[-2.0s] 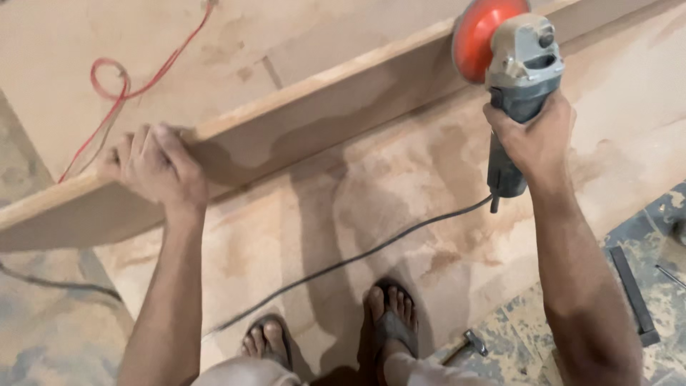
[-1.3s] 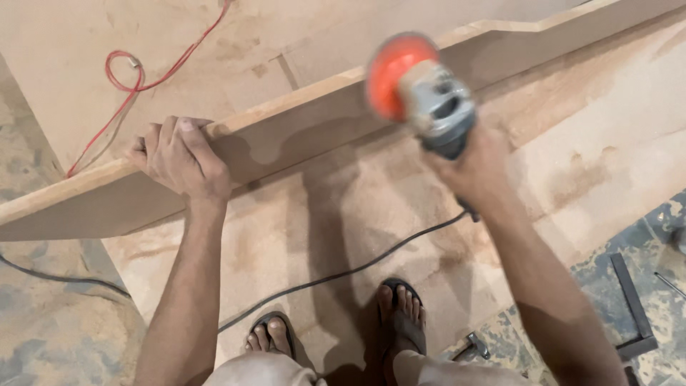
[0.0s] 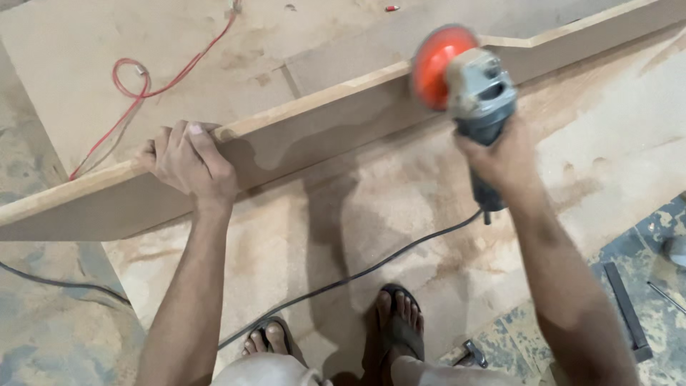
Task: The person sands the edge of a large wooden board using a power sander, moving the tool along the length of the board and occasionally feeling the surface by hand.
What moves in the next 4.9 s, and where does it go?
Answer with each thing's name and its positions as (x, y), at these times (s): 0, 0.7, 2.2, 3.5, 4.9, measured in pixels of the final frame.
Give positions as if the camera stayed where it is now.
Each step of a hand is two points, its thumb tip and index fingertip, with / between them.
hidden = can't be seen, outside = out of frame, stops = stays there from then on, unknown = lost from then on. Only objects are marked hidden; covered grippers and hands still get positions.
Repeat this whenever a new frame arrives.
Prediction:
power sander with orange disc: (477, 107) (408, 137) (350, 148) (501, 106) (480, 104)
long wooden board with notched edge: (359, 113) (334, 129) (343, 122) (358, 120) (386, 107)
left hand: (195, 131)/(218, 131) (176, 138)/(190, 143) (135, 155)/(158, 160) (147, 157)/(161, 165) (266, 144)/(232, 122)
right hand: (456, 134)/(474, 111) (395, 167)/(422, 136) (349, 182)/(372, 148) (478, 129)/(495, 120) (466, 135)/(488, 111)

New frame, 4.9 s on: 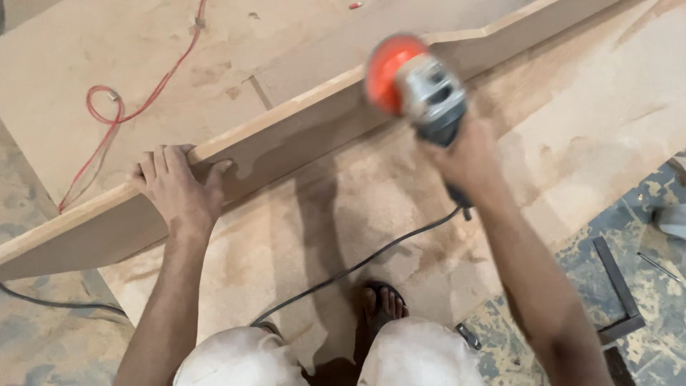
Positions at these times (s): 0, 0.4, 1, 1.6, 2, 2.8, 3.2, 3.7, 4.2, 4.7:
power sander with orange disc: (431, 107) (500, 84) (318, 82) (227, 214) (295, 178) (238, 200) (379, 142) (293, 175) (313, 168) (416, 132)
long wooden board with notched edge: (343, 116) (344, 108) (274, 149) (251, 155) (271, 144) (271, 147) (273, 145) (292, 143) (282, 147) (289, 155)
left hand: (228, 165)/(191, 149) (230, 164)/(195, 150) (135, 216)/(94, 200) (137, 212)/(88, 198) (135, 211)/(82, 199) (136, 221)/(91, 207) (136, 222)/(88, 209) (139, 224)/(95, 213) (136, 228)/(95, 214) (141, 236)/(105, 221)
right hand: (420, 140)/(440, 113) (472, 110)/(494, 93) (285, 100)/(303, 81) (218, 241)/(240, 205) (288, 211)/(316, 181) (244, 237)/(271, 201) (375, 165)/(366, 161) (296, 219)/(315, 178) (301, 211)/(319, 164) (401, 167)/(424, 136)

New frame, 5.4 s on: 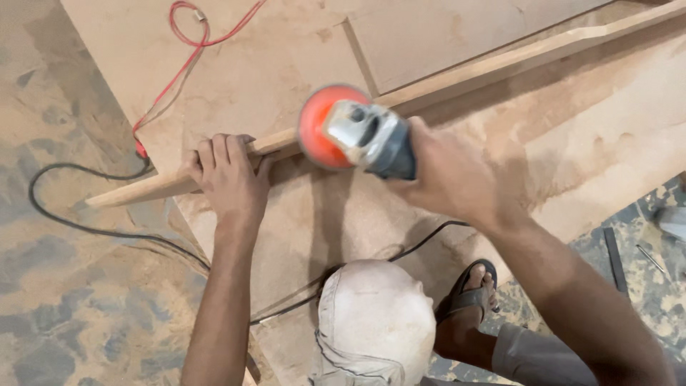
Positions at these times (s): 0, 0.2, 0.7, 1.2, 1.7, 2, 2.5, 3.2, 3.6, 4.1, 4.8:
power sander with orange disc: (367, 139) (489, 111) (382, 116) (503, 88) (372, 120) (471, 97) (373, 115) (347, 107) (380, 94) (376, 98) (464, 67)
long wooden board with notched edge: (423, 99) (412, 108) (425, 76) (418, 77) (421, 78) (416, 81) (417, 76) (395, 76) (397, 71) (401, 72) (408, 68)
left hand: (270, 160)/(248, 140) (269, 160)/(244, 138) (250, 114)/(228, 106) (225, 101)/(234, 106) (224, 103)/(233, 105) (224, 104)/(236, 108) (218, 97)/(233, 101) (204, 80)/(220, 84) (206, 76)/(220, 81) (205, 74)/(218, 80) (206, 68)/(218, 80)
right hand: (392, 184)/(409, 145) (481, 147)/(495, 117) (386, 150)/(416, 122) (478, 114)/(497, 104) (373, 152)/(399, 118) (450, 123)/(484, 102) (370, 144)/(396, 113) (343, 140)/(369, 114) (361, 127)/(389, 100) (357, 127)/(385, 102) (439, 99)/(471, 71)

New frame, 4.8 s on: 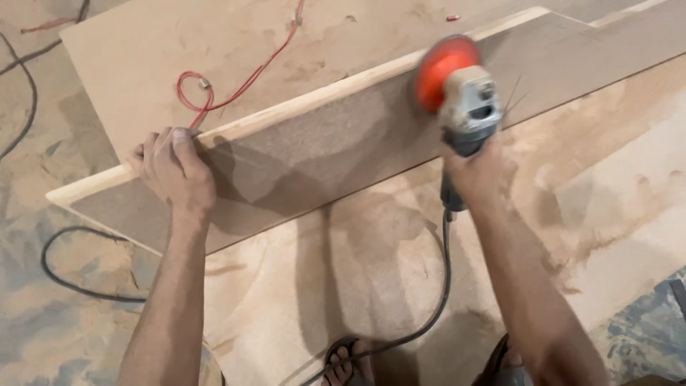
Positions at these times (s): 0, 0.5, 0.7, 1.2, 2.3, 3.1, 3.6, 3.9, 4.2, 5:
power sander with orange disc: (465, 113) (399, 129) (484, 104) (356, 161) (574, 146) (328, 209) (409, 206) (264, 237) (350, 206) (396, 196)
long wooden board with notched edge: (402, 118) (419, 108) (413, 109) (428, 122) (423, 158) (380, 169) (369, 178) (365, 188) (369, 183) (381, 166)
left hand: (180, 134)/(197, 144) (180, 137)/(198, 142) (180, 136)/(198, 148) (188, 163)/(210, 168) (212, 214)/(224, 198) (110, 222)/(142, 214) (117, 239)/(142, 226) (115, 243)/(141, 230) (118, 238)/(142, 224) (127, 226)/(140, 221)
right hand: (440, 147)/(475, 116) (400, 166)/(426, 131) (462, 134)/(494, 105) (376, 204)/(396, 160) (540, 167)/(564, 153) (324, 252)/(356, 219) (389, 233)/(420, 191) (292, 281)/(317, 240) (331, 239)/(363, 197) (374, 229)/(407, 206)

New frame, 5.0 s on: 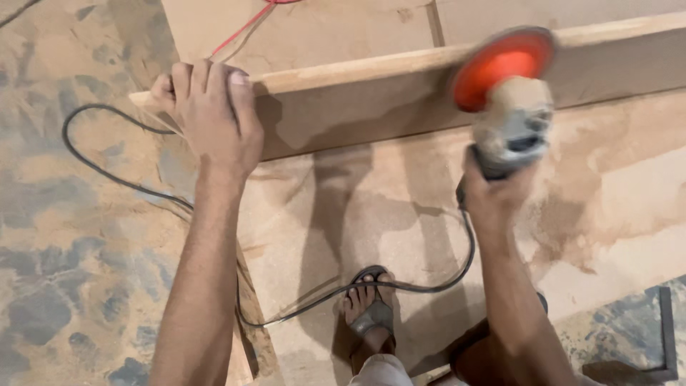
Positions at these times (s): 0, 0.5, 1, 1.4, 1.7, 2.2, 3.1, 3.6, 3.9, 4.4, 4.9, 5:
power sander with orange disc: (509, 120) (561, 167) (483, 162) (393, 105) (234, 99) (271, 101) (283, 118) (348, 118) (355, 117) (329, 133) (599, 143) (607, 151)
long wooden board with notched edge: (525, 75) (528, 90) (517, 84) (512, 72) (504, 72) (499, 72) (503, 76) (510, 83) (513, 88) (511, 92) (518, 92) (524, 88)
left hand: (238, 80)/(243, 83) (239, 84)/(231, 88) (110, 108)/(166, 82) (126, 83)/(169, 53) (116, 88)/(161, 54) (108, 96)/(152, 71) (109, 108)/(155, 81) (120, 117)/(156, 102) (113, 123)/(145, 104) (147, 99)/(159, 109) (162, 96)/(162, 114) (181, 104)/(165, 112)
right hand: (466, 154)/(520, 131) (575, 182)/(546, 159) (484, 174)/(470, 145) (369, 126)/(385, 103) (255, 146)/(285, 109) (291, 157)/(312, 114) (304, 175)/(327, 91) (343, 170)/(387, 115) (363, 174)/(400, 130) (328, 186)/(368, 129) (560, 161)/(580, 143) (565, 163)/(586, 146)

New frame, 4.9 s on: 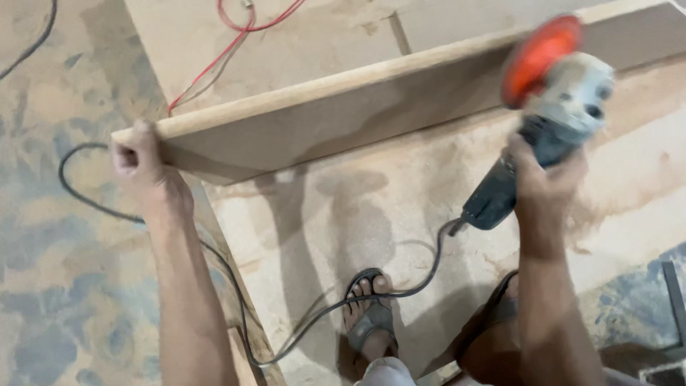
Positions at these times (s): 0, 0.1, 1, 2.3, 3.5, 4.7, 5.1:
power sander with orange disc: (550, 118) (559, 125) (551, 136) (556, 84) (411, 107) (609, 92) outside
long wooden board with notched edge: (472, 80) (475, 76) (485, 68) (479, 61) (485, 65) (479, 97) (496, 87)
left hand: (137, 119)/(139, 136) (155, 125)/(141, 133) (323, 72)/(296, 85) (209, 72)/(232, 82) (213, 83)/(237, 88) (241, 131)/(244, 137) (388, 111)/(354, 104)
right hand: (517, 139)/(534, 120) (523, 140)/(540, 123) (565, 140)/(527, 135) (519, 102)/(551, 89) (416, 156)/(451, 123) (578, 126)/(609, 86) outside

